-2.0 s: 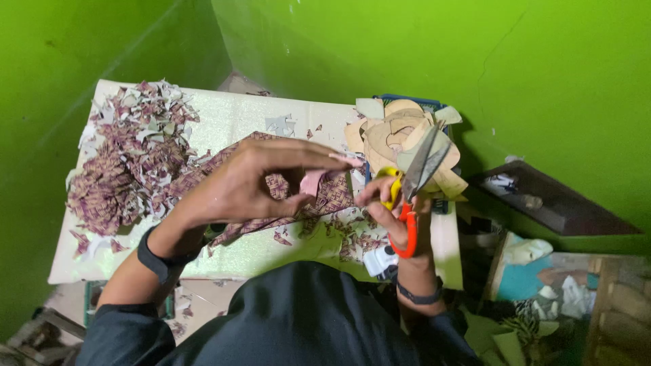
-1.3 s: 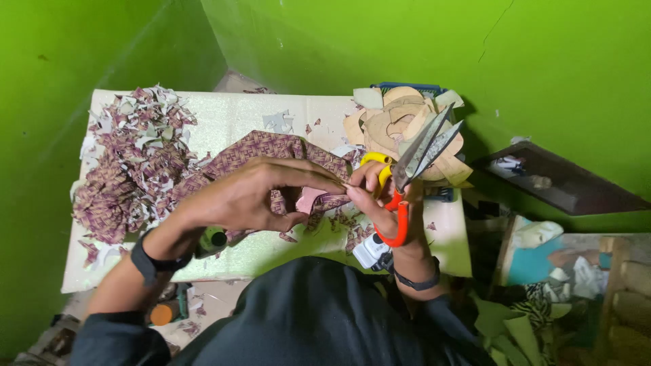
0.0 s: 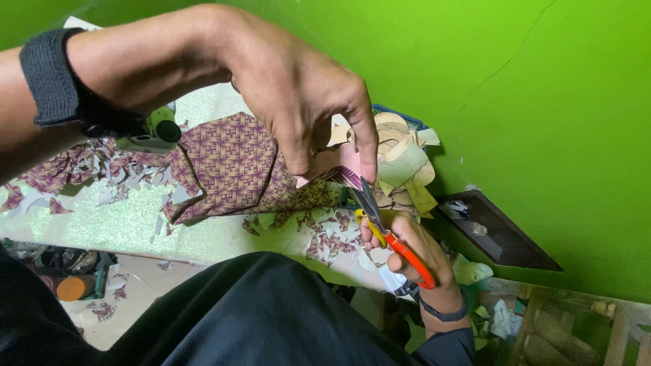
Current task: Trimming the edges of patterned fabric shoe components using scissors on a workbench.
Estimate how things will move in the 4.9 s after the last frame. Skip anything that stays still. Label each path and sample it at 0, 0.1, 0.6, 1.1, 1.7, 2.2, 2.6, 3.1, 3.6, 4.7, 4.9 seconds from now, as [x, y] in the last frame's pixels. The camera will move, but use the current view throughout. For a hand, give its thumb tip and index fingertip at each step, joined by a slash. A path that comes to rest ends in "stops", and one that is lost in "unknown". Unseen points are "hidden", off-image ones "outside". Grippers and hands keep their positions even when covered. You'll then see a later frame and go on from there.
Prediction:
scissors with orange and yellow handles: [377, 223] [376, 221] [378, 220] [383, 221] [429, 205] [437, 202] [435, 203] [436, 206] [392, 229] [380, 235] [380, 236]
pink scalloped template: [336, 161] [334, 160] [332, 163] [338, 152] [357, 146] [347, 169] [346, 177] [352, 177] [350, 142] [331, 189] [331, 190]
small purple patterned fabric piece: [346, 177] [344, 176] [343, 180] [349, 170] [373, 160] [362, 185] [363, 189] [370, 189] [367, 161] [342, 202] [341, 205]
left hand: [301, 182]/[368, 177] [296, 179]/[368, 177] [297, 186]/[363, 185] [300, 171]/[366, 170] [327, 175]/[398, 156] [324, 192]/[386, 188] [326, 195]/[395, 193] [326, 196]/[406, 191] [301, 164]/[388, 153] [295, 211]/[366, 209] [299, 216]/[369, 210]
right hand: [400, 265]/[370, 235] [396, 267]/[372, 226] [400, 265]/[379, 230] [409, 267]/[380, 241] [380, 205]/[395, 207] [381, 196]/[400, 197] [380, 198]/[401, 196] [388, 200]/[408, 199] [389, 260]/[377, 233] [391, 274]/[382, 242] [394, 273]/[375, 245]

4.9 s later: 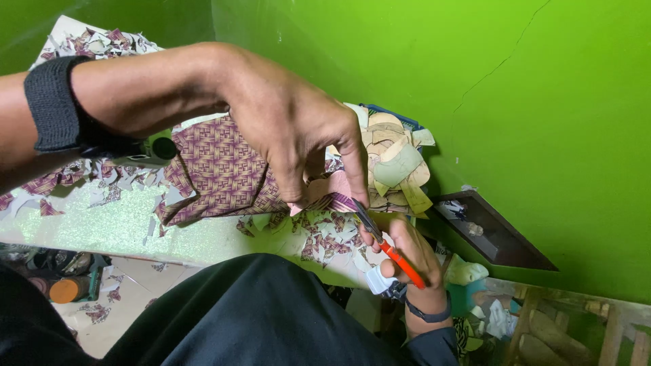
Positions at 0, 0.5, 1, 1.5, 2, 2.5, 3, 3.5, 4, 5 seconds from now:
scissors with orange and yellow handles: [376, 234] [378, 235] [380, 236] [380, 236] [378, 237] [376, 235] [371, 215] [350, 214] [346, 216] [386, 193]
pink scalloped template: [328, 186] [327, 187] [334, 194] [331, 200] [330, 201] [329, 201] [333, 138] [327, 152] [336, 157] [330, 177]
small purple patterned fabric piece: [338, 201] [333, 205] [337, 213] [341, 216] [341, 216] [339, 217] [350, 153] [344, 142] [351, 152] [352, 185]
left hand: [295, 211]/[366, 206] [293, 208]/[370, 205] [299, 215]/[373, 217] [302, 217]/[377, 218] [302, 220]/[374, 223] [303, 220]/[375, 220] [308, 159]/[375, 135] [331, 174]/[349, 124] [340, 187]/[354, 126] [338, 204]/[342, 150]
right hand: [390, 270]/[372, 243] [398, 277]/[381, 250] [397, 279]/[390, 236] [404, 276]/[377, 245] [401, 278]/[377, 246] [396, 272]/[375, 241] [390, 254]/[362, 233] [359, 249]/[349, 243] [359, 249]/[343, 239] [343, 195]/[353, 181]

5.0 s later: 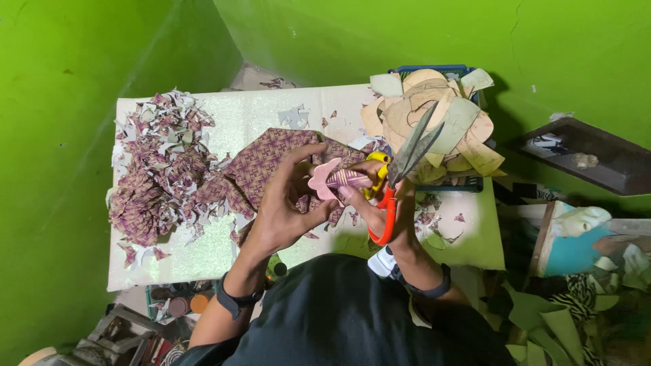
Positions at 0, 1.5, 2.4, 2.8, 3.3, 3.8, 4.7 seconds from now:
scissors with orange and yellow handles: [393, 176] [323, 185] [170, 183] [176, 183] [186, 191] [253, 198] [305, 195]
pink scalloped template: [321, 178] [268, 200] [149, 210] [155, 206] [168, 213] [228, 222] [290, 230]
small purple patterned fabric piece: [348, 179] [287, 196] [118, 192] hidden hidden hidden hidden
large purple patterned fabric sheet: [267, 165] [267, 165] [267, 165] [267, 165] [267, 165] [267, 165] [299, 166]
left hand: [335, 205]/[323, 147] [286, 202]/[271, 183] [113, 194]/[112, 189] [109, 197]/[98, 190] [158, 210]/[162, 210] [215, 216]/[223, 215] [264, 188]/[265, 190]
right hand: [344, 191]/[353, 172] [301, 206]/[313, 203] [163, 205]/[173, 200] [169, 203]/[178, 200] [177, 210]/[191, 204] [238, 217]/[249, 213] [297, 216]/[310, 207]

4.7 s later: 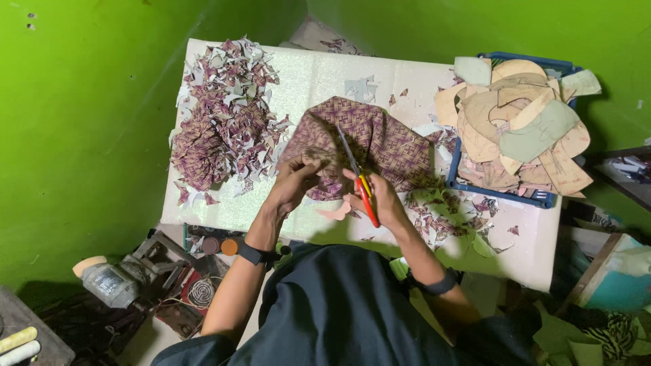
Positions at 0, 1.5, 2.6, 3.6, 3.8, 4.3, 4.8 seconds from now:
scissors with orange and yellow handles: [359, 178] [369, 152] [414, 167] [302, 176] [308, 193] [315, 158] [337, 149]
pink scalloped template: [338, 211] [312, 188] hidden [280, 199] [286, 211] [292, 184] [318, 180]
large purple patterned fabric sheet: [356, 145] [304, 134] [321, 157] [297, 159] [316, 158] [299, 152] [287, 149]
left hand: [317, 163]/[318, 165] [213, 81]/[222, 80] [239, 124]/[268, 132] [238, 125]/[274, 143] [267, 132]/[284, 163] [259, 152]/[269, 140] [244, 148]/[259, 134]
right hand: [347, 199]/[362, 192] [350, 172]/[346, 165] [405, 180]/[417, 182] [297, 179]/[303, 169] [305, 197]/[307, 178] [315, 171]/[320, 152] [335, 164]/[343, 149]

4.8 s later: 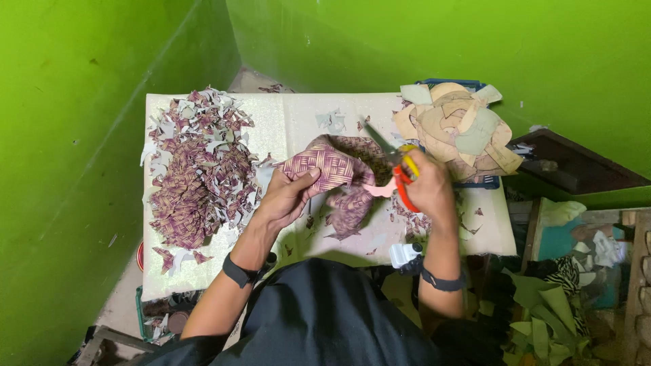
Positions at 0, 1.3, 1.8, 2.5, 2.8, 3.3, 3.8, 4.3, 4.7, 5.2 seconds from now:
scissors with orange and yellow handles: [395, 160] [353, 180] [349, 173] [387, 153] [388, 157] [375, 157] [378, 154] [378, 164] [382, 171] [400, 148]
pink scalloped template: [380, 189] [339, 199] [342, 195] [341, 176] [341, 176] [334, 186] [341, 180] [342, 189] [340, 187] [371, 182]
large purple patterned fabric sheet: [331, 173] [338, 189] [330, 185] [325, 174] [327, 173] [325, 173] [323, 175] [327, 180] [327, 177] [350, 170]
left hand: [315, 171]/[323, 158] [323, 207]/[336, 179] [329, 199]/[325, 185] [332, 187]/[329, 175] [330, 190]/[329, 185] [330, 192]/[334, 177] [337, 194]/[335, 178] [337, 198]/[336, 184] [336, 200]/[336, 184] [367, 197]/[366, 182]
right hand: [395, 172]/[401, 158] [359, 184]/[361, 165] [356, 178]/[355, 160] [350, 175]/[365, 174] [349, 176]/[367, 173] [338, 180]/[358, 172] [343, 177]/[362, 172] [345, 186]/[364, 182] [354, 192]/[364, 189] [394, 148]/[391, 146]

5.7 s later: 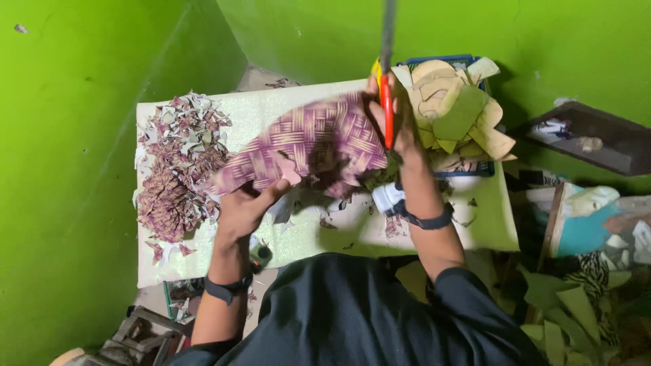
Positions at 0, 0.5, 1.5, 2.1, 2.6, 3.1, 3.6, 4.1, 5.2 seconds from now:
scissors with orange and yellow handles: [384, 71] [381, 164] [351, 198] [344, 194] [342, 194] [343, 194] [342, 194] [344, 195] [350, 198]
pink scalloped template: [288, 169] [312, 161] [298, 146] [315, 162] [316, 165] [317, 162] [320, 164] [316, 160] [319, 176]
large purple patterned fabric sheet: [315, 142] [302, 166] [291, 149] [298, 165] [298, 165] [299, 161] [300, 161] [298, 160] [299, 170]
left hand: [286, 182]/[281, 164] [310, 174]/[309, 174] [297, 161]/[293, 159] [314, 178]/[308, 178] [314, 180]/[307, 170] [313, 177]/[310, 167] [317, 179]/[311, 164] [310, 178]/[311, 180] [315, 189]/[311, 175]
right hand: [371, 108]/[378, 99] [374, 179]/[385, 178] [364, 215]/[355, 228] [352, 208]/[344, 222] [351, 212]/[344, 224] [355, 214]/[354, 228] [358, 217]/[342, 222] [360, 222]/[360, 230] [361, 222]/[363, 232]

